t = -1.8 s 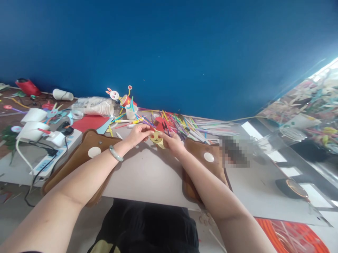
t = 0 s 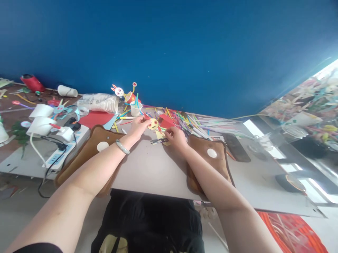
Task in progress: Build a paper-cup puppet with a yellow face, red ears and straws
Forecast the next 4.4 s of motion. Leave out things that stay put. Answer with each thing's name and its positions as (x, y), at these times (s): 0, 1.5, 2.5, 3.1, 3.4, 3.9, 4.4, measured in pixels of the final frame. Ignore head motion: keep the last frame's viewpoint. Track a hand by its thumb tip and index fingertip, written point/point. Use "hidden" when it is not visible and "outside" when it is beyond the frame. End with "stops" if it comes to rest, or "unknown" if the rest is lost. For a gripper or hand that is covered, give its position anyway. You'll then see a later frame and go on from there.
yellow paper puppet face: (153, 124) (167, 137) (166, 137) (165, 137) (166, 137) (164, 137) (165, 134)
left hand: (153, 120)/(148, 123) (165, 135)/(161, 132) (165, 135)/(161, 135) (163, 134)/(160, 135) (165, 134)/(163, 134) (162, 133)/(160, 134) (163, 132)/(160, 132)

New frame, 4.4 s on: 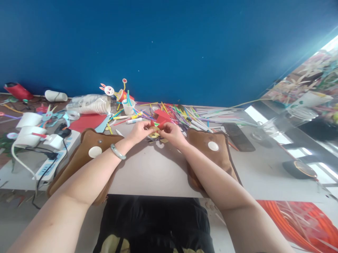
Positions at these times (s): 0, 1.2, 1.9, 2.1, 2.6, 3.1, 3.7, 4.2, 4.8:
yellow paper puppet face: (155, 134) (157, 129) (157, 129) (155, 132) (153, 130) (150, 128) (150, 128) (150, 128) (151, 123)
red paper ear: (161, 126) (161, 125) (163, 124) (165, 124) (165, 124) (165, 126) (164, 125) (173, 120) (173, 120)
left hand: (159, 129)/(156, 129) (155, 127)/(153, 128) (157, 130)/(156, 131) (157, 135)/(156, 136) (150, 132)/(151, 133) unknown
right hand: (158, 132)/(159, 130) (160, 127)/(161, 126) (162, 125)/(162, 127) (162, 125)/(161, 126) (162, 126)/(162, 128) (162, 127)/(161, 129) (161, 127)/(161, 129) (170, 121)/(169, 122) (171, 121)/(171, 122)

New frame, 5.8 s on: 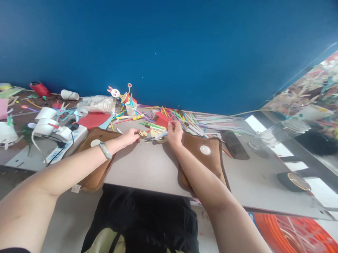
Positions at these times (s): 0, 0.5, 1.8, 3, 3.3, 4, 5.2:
red paper ear: (172, 122) (172, 123) (172, 124) (179, 119) (165, 124) (164, 123) (159, 127)
white glue stick: (161, 136) (161, 136) (161, 136) (160, 139) (156, 134) (154, 135) (153, 133)
left hand: (141, 136)/(144, 136) (148, 137)/(150, 138) (148, 135)/(147, 136) (160, 143)/(158, 142) (157, 137)/(156, 133) (155, 135)/(155, 134) (155, 132)/(153, 134)
right hand: (170, 123)/(169, 124) (170, 123)/(169, 124) (169, 123)/(169, 123) (175, 116)/(176, 120) (163, 126)/(163, 127) (162, 123)/(162, 125) (158, 129)/(155, 129)

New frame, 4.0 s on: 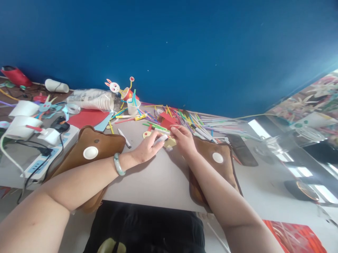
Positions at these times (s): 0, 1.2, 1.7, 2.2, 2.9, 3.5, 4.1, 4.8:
red paper ear: (173, 126) (168, 131) (168, 132) (168, 132) (172, 130) stops
left hand: (164, 140)/(164, 139) (163, 137)/(161, 139) (165, 135)/(161, 139) (167, 133)/(160, 140) (166, 138)/(162, 141) (165, 136)/(161, 141) (164, 137)/(161, 143) (161, 135)/(161, 141)
right hand: (171, 127)/(170, 128) (167, 134)/(164, 133) (167, 134)/(163, 133) (167, 134)/(163, 134) (170, 131)/(168, 130) (169, 136)/(166, 134) (169, 135)/(166, 133) (171, 133)/(168, 133)

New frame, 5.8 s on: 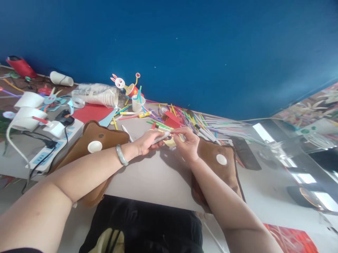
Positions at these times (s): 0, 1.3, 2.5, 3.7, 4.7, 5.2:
yellow paper puppet face: (150, 132) (150, 132) (152, 127) (163, 142) stops
red paper ear: (176, 131) (176, 130) (173, 130) (171, 132) stops
white glue stick: (163, 138) (165, 156) (171, 149) stops
left hand: (166, 134)/(165, 139) (170, 159)/(167, 154) (149, 125)/(151, 123) (169, 138)/(161, 135) (168, 137)/(161, 135) (167, 138)/(164, 136)
right hand: (175, 134)/(171, 133) (174, 132)/(172, 132) (172, 129)/(170, 131) (169, 133)/(170, 136) (167, 135)/(167, 135) (166, 136)/(166, 134)

